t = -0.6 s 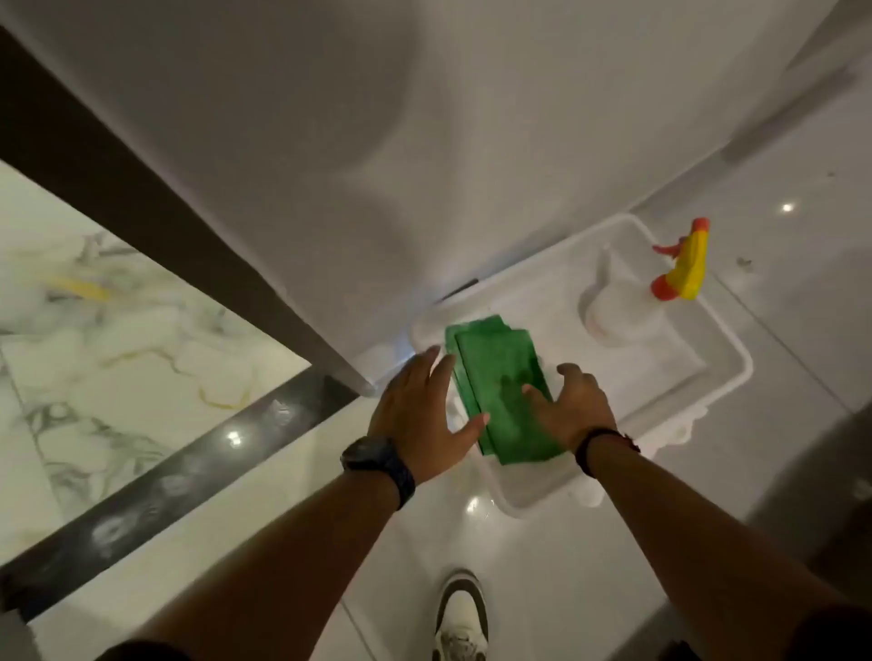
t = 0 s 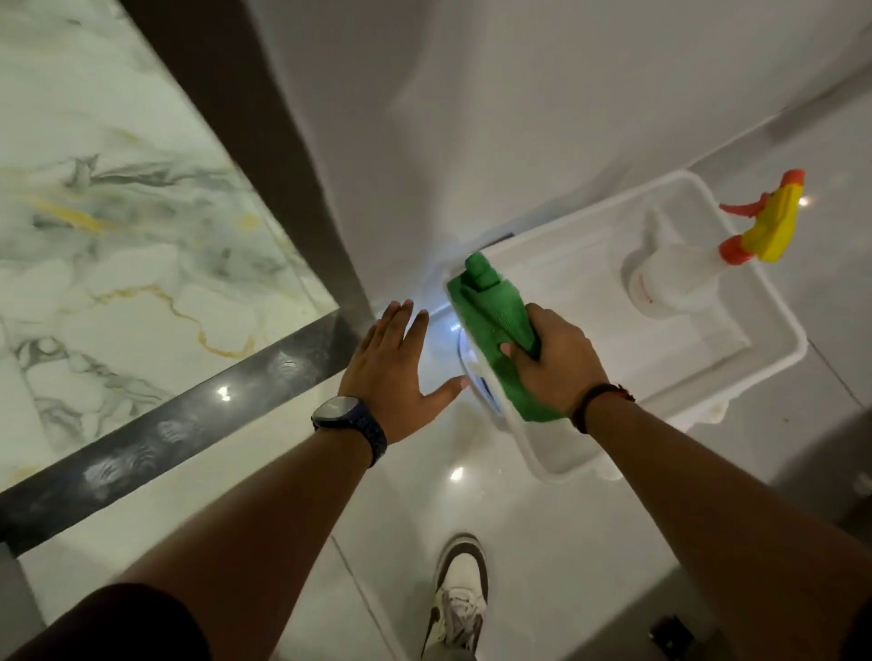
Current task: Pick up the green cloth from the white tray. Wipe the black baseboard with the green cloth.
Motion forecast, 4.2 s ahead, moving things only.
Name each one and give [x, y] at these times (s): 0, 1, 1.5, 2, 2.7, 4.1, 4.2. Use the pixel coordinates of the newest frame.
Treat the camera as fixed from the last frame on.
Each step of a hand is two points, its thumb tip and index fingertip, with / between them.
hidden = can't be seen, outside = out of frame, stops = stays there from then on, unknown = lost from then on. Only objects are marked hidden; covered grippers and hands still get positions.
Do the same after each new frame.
green cloth: [501, 334] [304, 375] [276, 381] [298, 374] [284, 395] [195, 451] [208, 435]
left hand: [464, 375]/[422, 305] [250, 455]/[206, 437] [251, 458]/[208, 441] [252, 458]/[207, 439] [230, 464]/[179, 450] [162, 505]/[95, 505] [158, 506]/[90, 508]
right hand: [506, 342]/[516, 336] [287, 375]/[287, 342] [262, 386]/[254, 361] [283, 373]/[286, 344] [275, 398]/[268, 373] [195, 470]/[175, 453] [205, 450]/[192, 426]

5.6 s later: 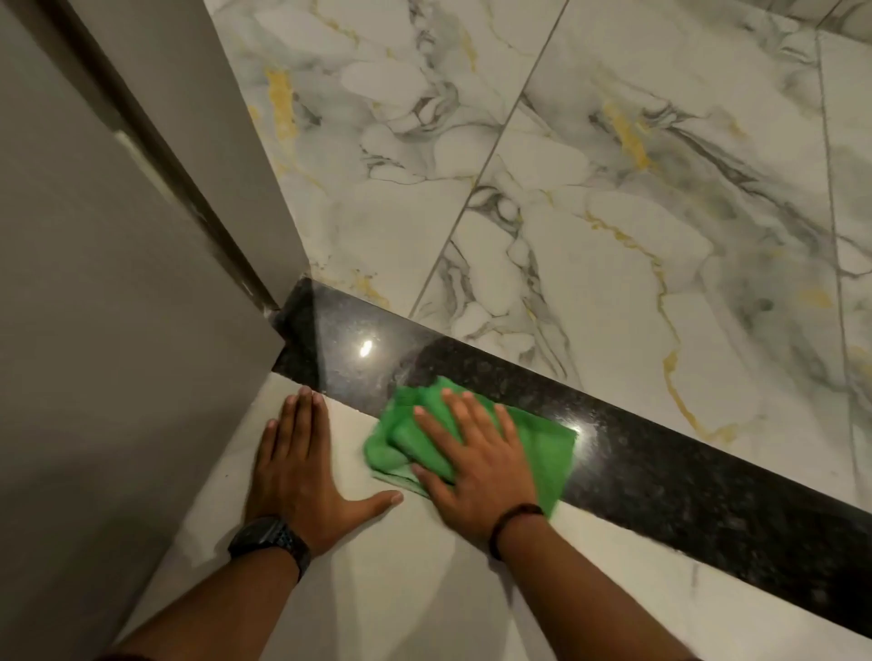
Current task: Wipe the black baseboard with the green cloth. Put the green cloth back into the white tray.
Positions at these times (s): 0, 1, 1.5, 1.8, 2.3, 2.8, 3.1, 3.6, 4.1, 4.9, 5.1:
green cloth: [471, 444] [409, 356] [464, 384] [417, 388] [523, 421] [742, 498] [789, 566] [806, 618] outside hidden hidden
left hand: [400, 491]/[317, 395] [389, 476]/[299, 390] [387, 472]/[293, 392] [389, 476]/[293, 390] [437, 494]/[329, 428] [621, 587]/[506, 490] [653, 588]/[542, 489] [663, 610]/[559, 497] outside/[614, 549] unknown
right hand: [420, 458]/[424, 405] [349, 348]/[363, 301] [411, 375]/[431, 331] [363, 402]/[363, 349] [467, 419]/[475, 372] [686, 470]/[703, 432] [734, 562]/[736, 505] [740, 597]/[747, 538] [747, 660]/[773, 621] unknown

